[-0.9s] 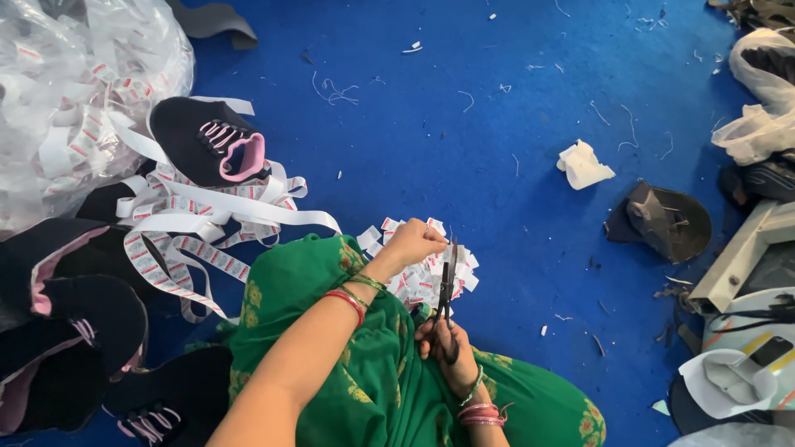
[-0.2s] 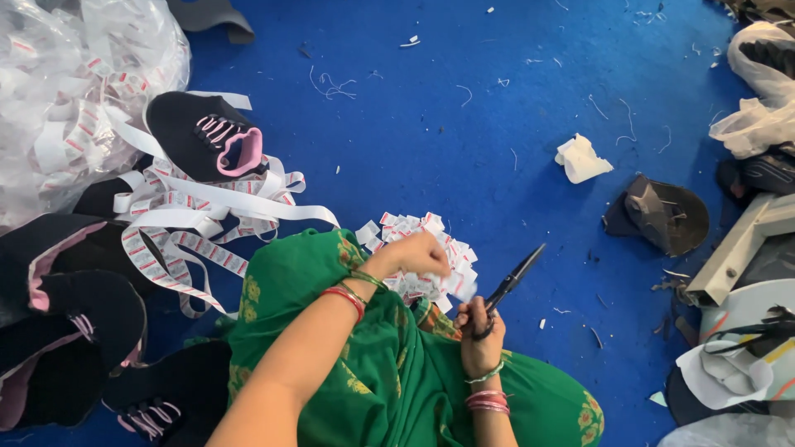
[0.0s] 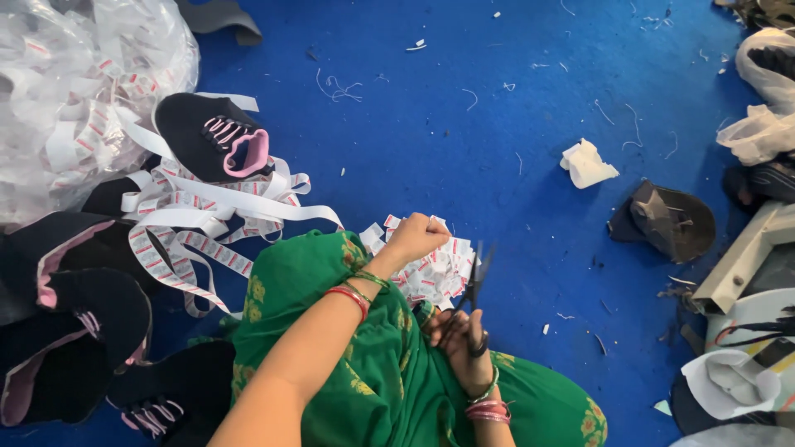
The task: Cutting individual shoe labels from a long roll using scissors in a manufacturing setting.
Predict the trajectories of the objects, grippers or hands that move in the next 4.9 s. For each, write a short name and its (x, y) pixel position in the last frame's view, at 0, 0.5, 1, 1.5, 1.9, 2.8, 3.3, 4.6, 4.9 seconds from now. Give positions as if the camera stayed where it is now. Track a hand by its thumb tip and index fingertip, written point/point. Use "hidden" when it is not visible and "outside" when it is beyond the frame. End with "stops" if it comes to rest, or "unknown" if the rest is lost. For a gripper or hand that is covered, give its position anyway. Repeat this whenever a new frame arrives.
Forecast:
black scissors: (472, 293) (449, 295) (493, 293) (447, 293) (463, 289) (449, 291) (494, 292) (456, 297) (444, 292)
long white printed label strip: (271, 209) (268, 208) (262, 211) (266, 210) (264, 207) (264, 209) (260, 208) (260, 211) (252, 210)
left hand: (446, 240)/(448, 239) (446, 245)/(447, 243) (444, 243)/(446, 236) (447, 242)/(448, 240) (449, 263)/(451, 261) (446, 242)/(446, 243) (446, 247)/(448, 247) (442, 235)/(444, 233) (441, 247)/(443, 244)
right hand: (481, 309)/(444, 318) (441, 318)/(432, 327) (492, 306)/(466, 312) (446, 313)/(423, 324) (449, 308)/(436, 317) (441, 313)/(430, 325) (492, 304)/(464, 309) (465, 313)/(433, 323) (441, 316)/(423, 326)

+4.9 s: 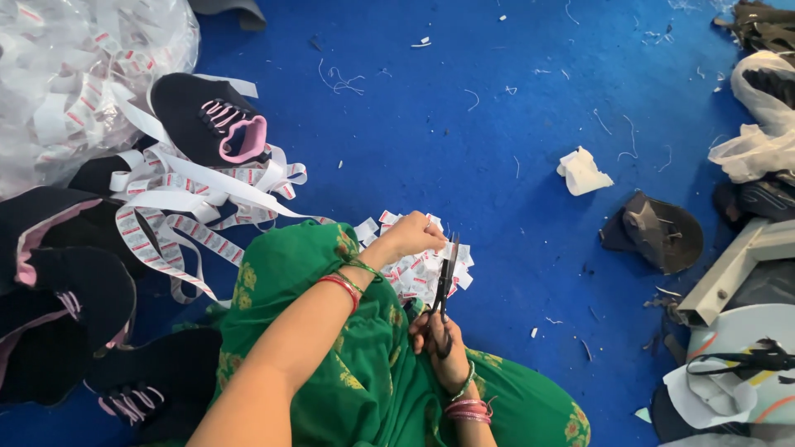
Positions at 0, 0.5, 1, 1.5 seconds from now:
black scissors: (442, 291) (507, 301) (446, 300) (444, 292)
left hand: (442, 246)/(444, 243) (448, 287)/(447, 287) (437, 229)/(434, 231) (444, 244)/(443, 243)
right hand: (437, 314)/(420, 323) (479, 310)/(469, 315) (450, 317)/(422, 327) (435, 317)/(422, 326)

